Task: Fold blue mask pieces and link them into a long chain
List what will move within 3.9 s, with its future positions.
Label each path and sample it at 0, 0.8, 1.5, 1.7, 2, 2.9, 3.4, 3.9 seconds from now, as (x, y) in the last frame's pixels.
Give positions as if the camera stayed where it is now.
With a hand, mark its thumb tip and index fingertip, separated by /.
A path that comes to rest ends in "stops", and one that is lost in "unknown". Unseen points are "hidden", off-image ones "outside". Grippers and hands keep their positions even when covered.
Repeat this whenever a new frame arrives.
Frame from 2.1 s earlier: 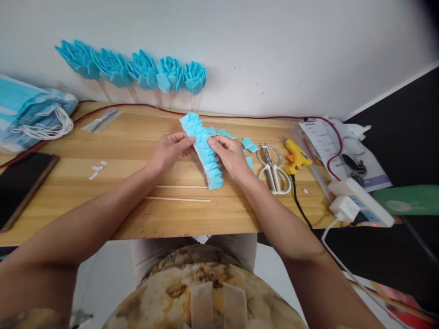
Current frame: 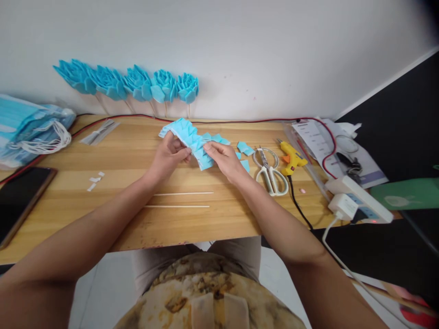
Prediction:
chain of folded blue mask pieces: (189, 137) (183, 133) (184, 134) (184, 134) (188, 137) (175, 155) (175, 156) (171, 156)
left hand: (195, 150)/(189, 134) (195, 148)/(186, 133) (198, 154)/(188, 137) (197, 153)/(187, 134) (201, 158)/(195, 139) (157, 156)/(163, 144) (180, 162)/(191, 146) (181, 158)/(185, 143)
right hand: (204, 145)/(205, 156) (207, 141)/(203, 155) (205, 143)/(200, 154) (211, 137)/(201, 151) (204, 149)/(201, 145) (192, 163)/(192, 149) (188, 174)/(183, 153) (228, 133)/(227, 142)

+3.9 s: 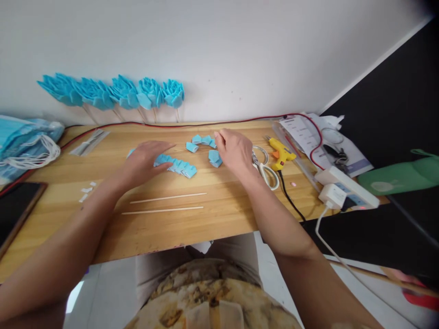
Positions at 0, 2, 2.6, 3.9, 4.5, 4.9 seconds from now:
folded blue mask petal: (191, 146) (190, 146) (179, 149) (177, 161) (176, 154) (179, 152)
small white tape backing strip: hidden hidden (182, 155) (181, 167) (178, 158) (181, 159)
left hand: (172, 161)/(176, 146) (182, 175)/(184, 181) (178, 157)/(176, 165) (181, 162)/(168, 174) (175, 154)/(167, 157) (179, 160)/(178, 162)
right hand: (216, 133)/(217, 143) (195, 148)/(196, 148) (184, 155)/(186, 159) (182, 153)/(189, 167) (183, 158)/(187, 165) (185, 159)/(187, 166)

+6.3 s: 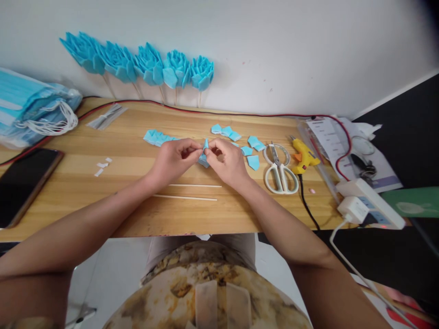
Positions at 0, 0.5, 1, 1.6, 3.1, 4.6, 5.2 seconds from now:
folded blue mask petal: (205, 144) (205, 146) (209, 135) (203, 139) (202, 145) (206, 143) (207, 143)
small white tape backing strip: hidden (201, 151) (187, 134) (106, 162) stops
small white tape backing strip: hidden hidden (204, 134) (198, 138) (197, 145) hidden hidden
left hand: (201, 151)/(201, 155) (201, 151)/(198, 157) (182, 132)/(180, 137) (102, 158)/(103, 159) (198, 139)/(188, 152) (199, 150)/(200, 153) (198, 152)/(200, 156)
right hand: (207, 151)/(210, 157) (207, 153)/(211, 159) (215, 142)/(218, 149) (209, 145)/(212, 152) (198, 156)/(198, 155) (204, 152)/(212, 157) (204, 153)/(213, 157)

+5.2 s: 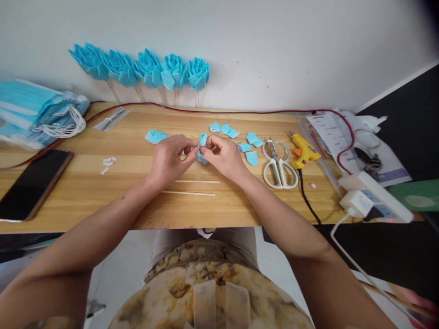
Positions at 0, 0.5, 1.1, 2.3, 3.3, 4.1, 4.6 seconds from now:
small white tape backing strip: hidden hidden (196, 141) (193, 142) hidden (197, 146) (154, 115)
left hand: (195, 148)/(197, 152) (195, 145)/(193, 151) (189, 133)/(191, 136) (197, 144)/(188, 149) (194, 146)/(198, 147) (192, 148)/(195, 152) (148, 118)/(148, 121)

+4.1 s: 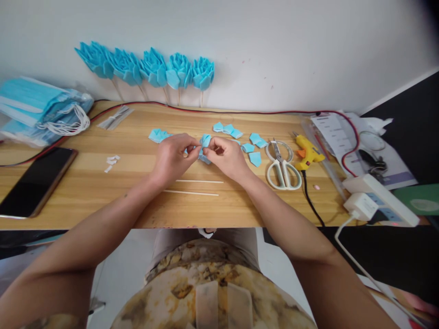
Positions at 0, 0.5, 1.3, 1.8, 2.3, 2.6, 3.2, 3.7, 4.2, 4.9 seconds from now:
folded blue mask petal: (205, 141) (206, 137) (206, 138) (212, 130) (211, 128) (210, 129) (229, 127) (217, 161) (213, 161) (213, 161)
small white tape backing strip: (201, 146) (159, 114) hidden hidden hidden hidden hidden hidden hidden hidden
left hand: (196, 147)/(199, 152) (153, 117)/(153, 120) (76, 155)/(92, 150) unknown
right hand: (204, 151)/(212, 155) (208, 146)/(215, 151) (206, 146)/(213, 151) (212, 140)/(216, 145) (212, 138)/(214, 144) (210, 138)/(214, 147) (234, 120)/(233, 125) (220, 156)/(220, 157) (219, 157)/(217, 156) (219, 157)/(215, 157)

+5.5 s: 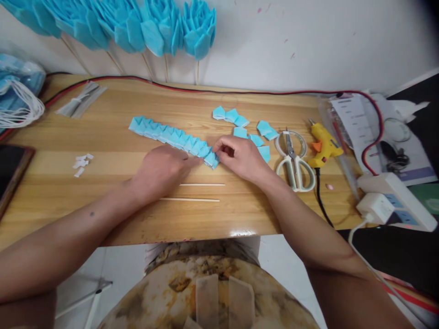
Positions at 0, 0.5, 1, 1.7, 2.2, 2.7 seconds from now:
right hand: (221, 153)/(213, 154) (220, 153)/(210, 154) (229, 143)/(212, 151) (227, 145)/(211, 153) (222, 146)/(210, 154) (223, 141)/(210, 150)

